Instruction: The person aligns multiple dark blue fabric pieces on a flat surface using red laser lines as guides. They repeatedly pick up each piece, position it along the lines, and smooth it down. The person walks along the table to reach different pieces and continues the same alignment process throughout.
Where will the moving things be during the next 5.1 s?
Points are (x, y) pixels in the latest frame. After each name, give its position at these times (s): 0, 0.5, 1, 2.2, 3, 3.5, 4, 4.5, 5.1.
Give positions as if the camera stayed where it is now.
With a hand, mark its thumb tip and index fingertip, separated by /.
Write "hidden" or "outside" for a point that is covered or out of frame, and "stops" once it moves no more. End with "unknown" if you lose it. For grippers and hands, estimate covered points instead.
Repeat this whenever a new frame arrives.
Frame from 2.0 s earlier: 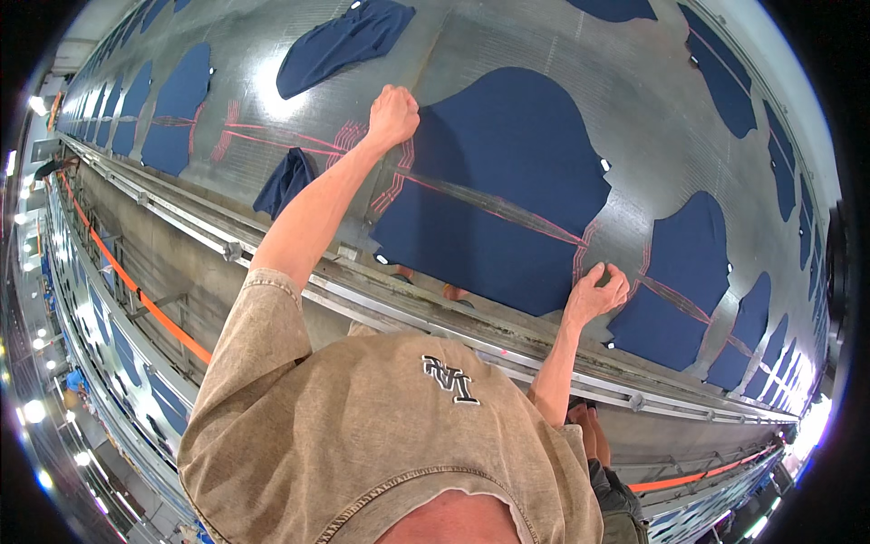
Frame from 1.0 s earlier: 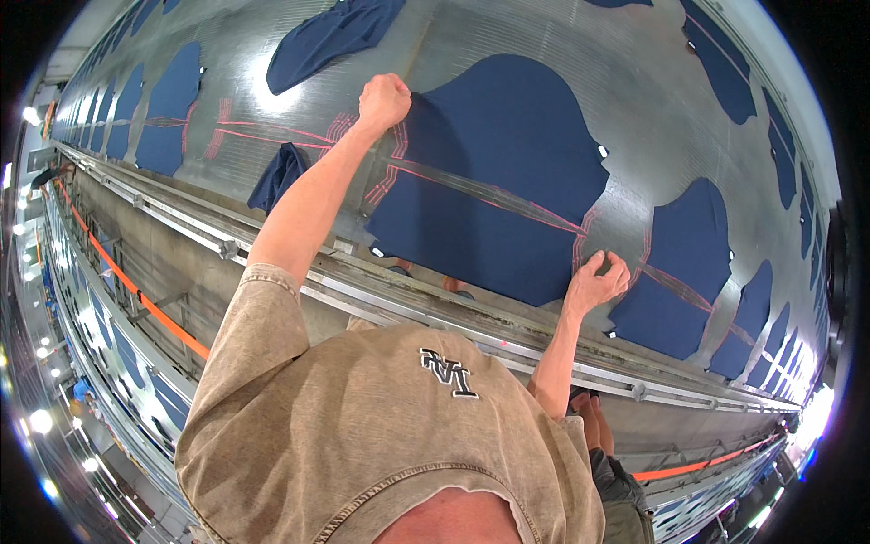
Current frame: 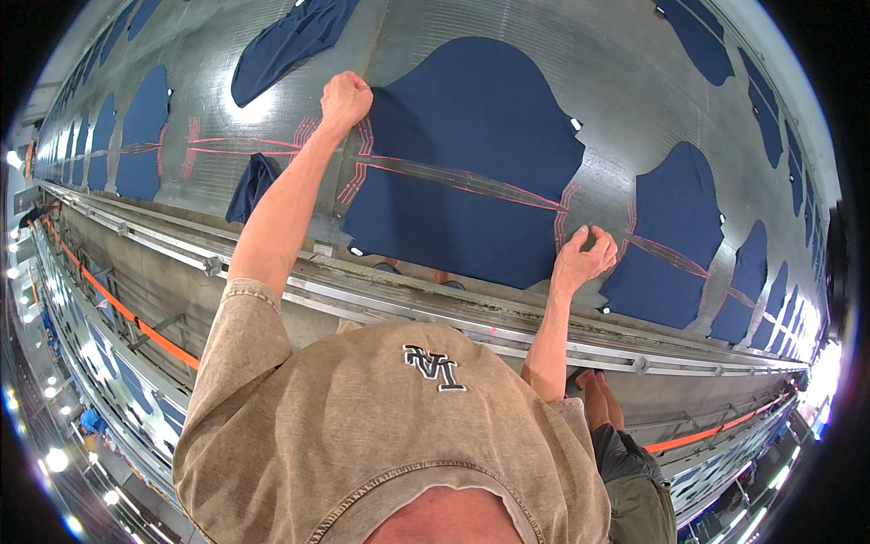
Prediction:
left hand: (359, 87)/(360, 88) (361, 90)/(363, 91) (327, 96)/(326, 86) (327, 261)/(320, 241) (330, 260)/(321, 241) (330, 251)/(321, 229) (409, 59)/(404, 34) (469, 61)/(460, 33) (444, 45)/(443, 35)
right hand: (584, 230)/(594, 228) (585, 229)/(594, 229) (585, 231)/(593, 229) (556, 201)/(562, 197) (567, 203)/(567, 202) (570, 203)/(573, 200) (590, 211)/(609, 210) (578, 210)/(599, 209) (573, 207)/(597, 207)

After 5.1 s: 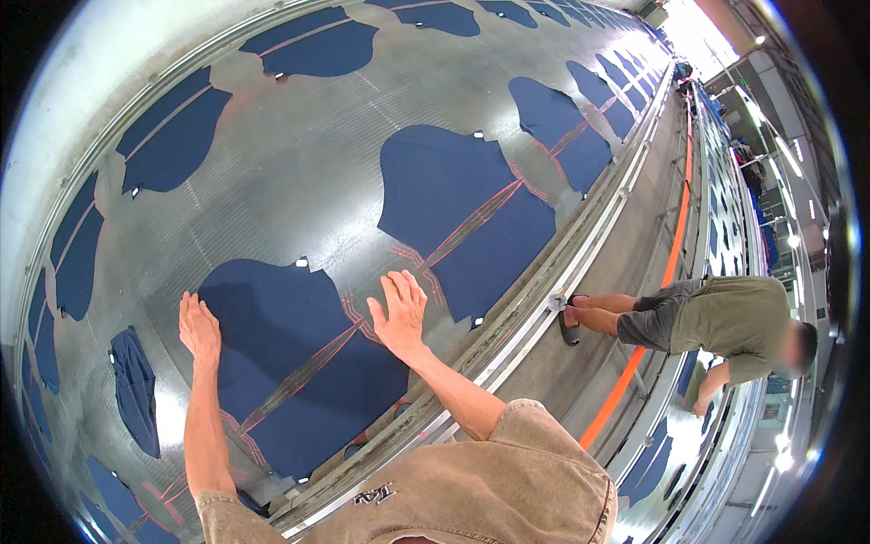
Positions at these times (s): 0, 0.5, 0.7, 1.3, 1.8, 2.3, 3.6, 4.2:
left hand: (199, 304)/(192, 295) (201, 300)/(199, 294) (204, 303)/(203, 299) (209, 306)/(207, 299) (208, 307)/(212, 300) (198, 301)/(196, 310) (202, 299)/(205, 302) (201, 290)/(201, 287)
right hand: (372, 301)/(385, 278) (378, 301)/(389, 278) (381, 298)/(392, 274) (394, 292)/(401, 273) (245, 267)/(233, 246) (232, 256)/(231, 256) (229, 259)/(225, 257) (230, 258)/(225, 250)

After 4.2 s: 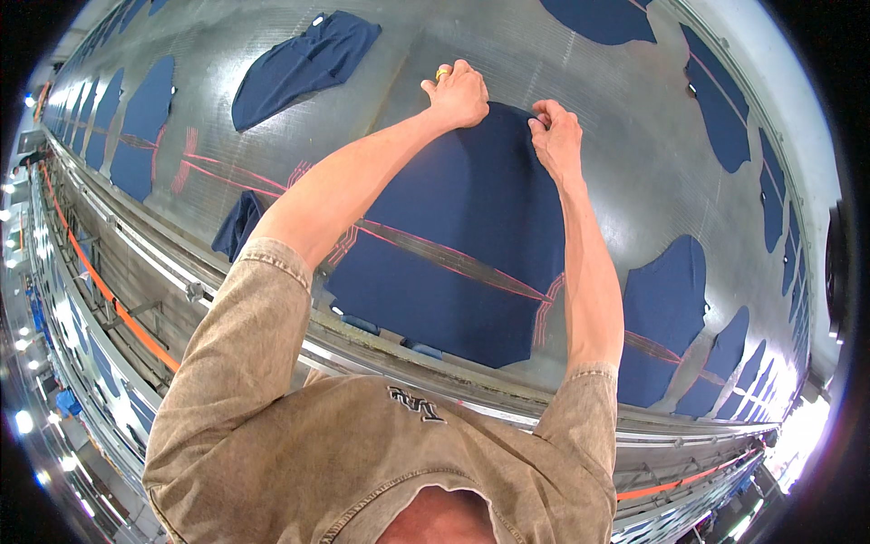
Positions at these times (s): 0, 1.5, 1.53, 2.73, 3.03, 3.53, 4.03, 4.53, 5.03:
left hand: (475, 96)/(475, 93) (311, 317)/(298, 302) (311, 317)/(298, 302) (309, 320)/(300, 305) (308, 319)/(300, 305) (313, 317)/(299, 302) (297, 332)/(283, 316) (215, 268)/(210, 260) (250, 225)/(251, 219)
right hand: (534, 120)/(536, 109) (541, 128)/(545, 118) (541, 128)/(545, 119) (553, 129)/(562, 113) (491, 167)/(508, 130) (533, 211)/(563, 185) (373, 187)/(400, 147) (264, 277)/(266, 262) (259, 263)/(258, 262)

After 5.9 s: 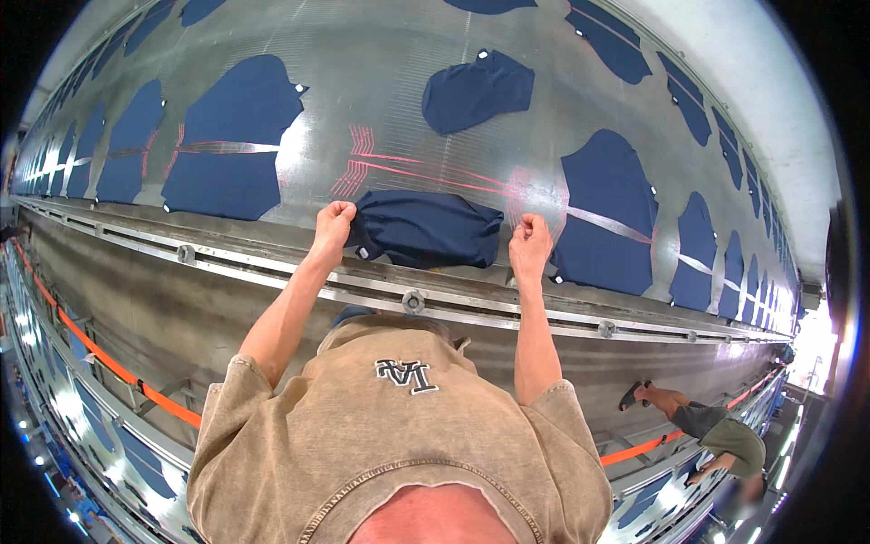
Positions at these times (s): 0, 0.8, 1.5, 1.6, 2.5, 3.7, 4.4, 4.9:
navy fabric strip, roughly rectangular: (427, 228) (430, 224) (419, 225) (419, 225) (417, 228) (422, 228) (427, 254) (427, 230)
left hand: (354, 204)/(357, 210) (355, 195)/(356, 201) (346, 202)/(348, 205) (346, 201)/(349, 203) (340, 197)/(341, 194) (342, 195)/(339, 191) (328, 223)/(329, 225) (345, 189)/(341, 191)
right hand: (517, 226)/(521, 219) (508, 231)/(505, 231) (486, 245)/(492, 230) (482, 253)/(484, 239) (498, 239)/(498, 231) (502, 224)/(507, 218) (526, 266)/(526, 262) (518, 227)/(518, 227)

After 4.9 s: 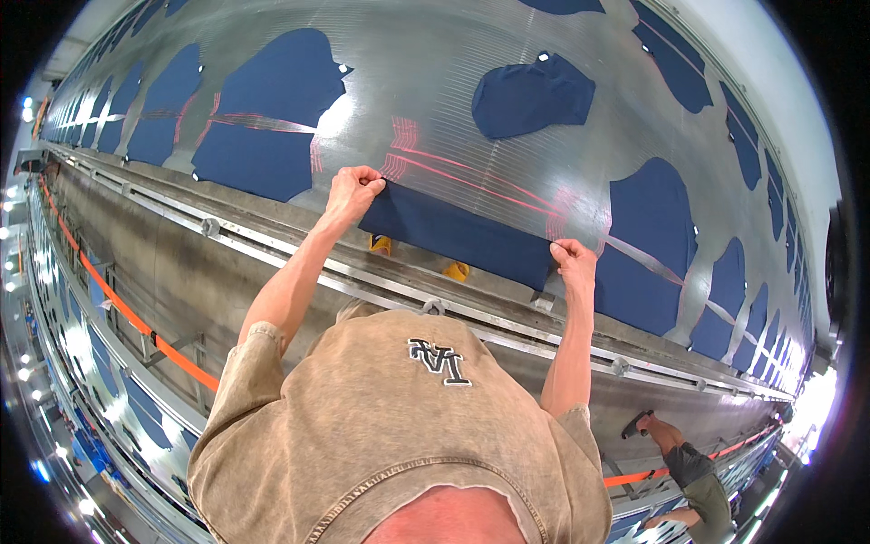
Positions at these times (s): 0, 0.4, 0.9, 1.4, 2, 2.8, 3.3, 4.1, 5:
left hand: (381, 181)/(376, 182) (385, 169)/(380, 171) (391, 158)/(385, 159) (392, 160)/(386, 158) (370, 163)/(366, 156) (373, 232)/(356, 202) (368, 231)/(362, 206) (360, 226)/(355, 207) (362, 227)/(352, 226)
right hand: (553, 247)/(553, 246) (556, 235)/(555, 236) (560, 221)/(560, 224) (557, 218)/(559, 220) (579, 235)/(574, 232) (541, 285)/(555, 277) (540, 285)/(553, 278) (535, 284)/(552, 279) (521, 289)/(520, 294)

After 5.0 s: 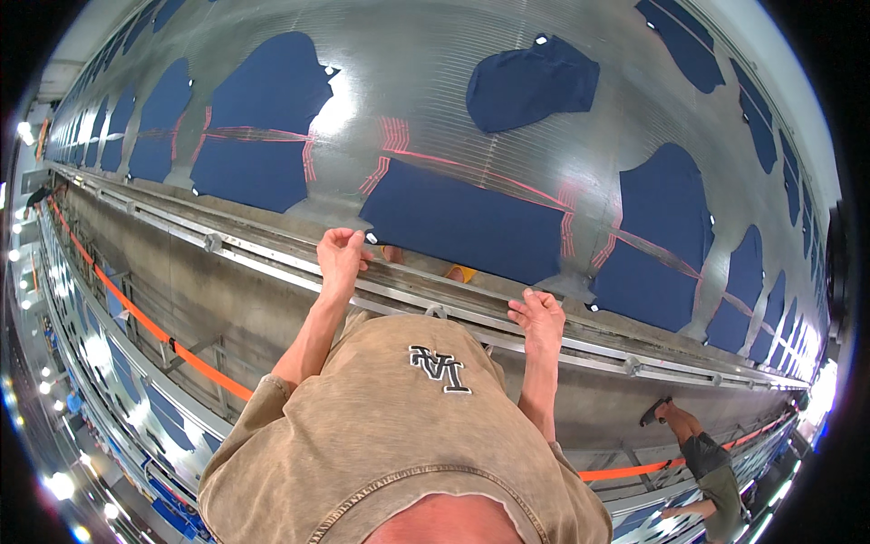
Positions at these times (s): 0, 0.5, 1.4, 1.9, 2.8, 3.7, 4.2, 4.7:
navy fabric piece with rounded top: (531, 84) (531, 84) (531, 84) (531, 84) (531, 84) (516, 75) (451, 145) (431, 172)
left hand: (362, 232)/(352, 231) (376, 237)/(368, 237) (373, 241)/(369, 239) (369, 240)/(365, 236) (454, 221)/(461, 188) (526, 93)/(517, 113) (424, 173)/(430, 185) (394, 214)/(399, 213)
right hand: (528, 289)/(528, 294) (529, 280)/(530, 281) (531, 279)/(529, 279) (527, 281)/(524, 282) (476, 221)/(493, 193) (522, 123)/(527, 118) (490, 207)/(486, 204) (460, 158)/(471, 158)

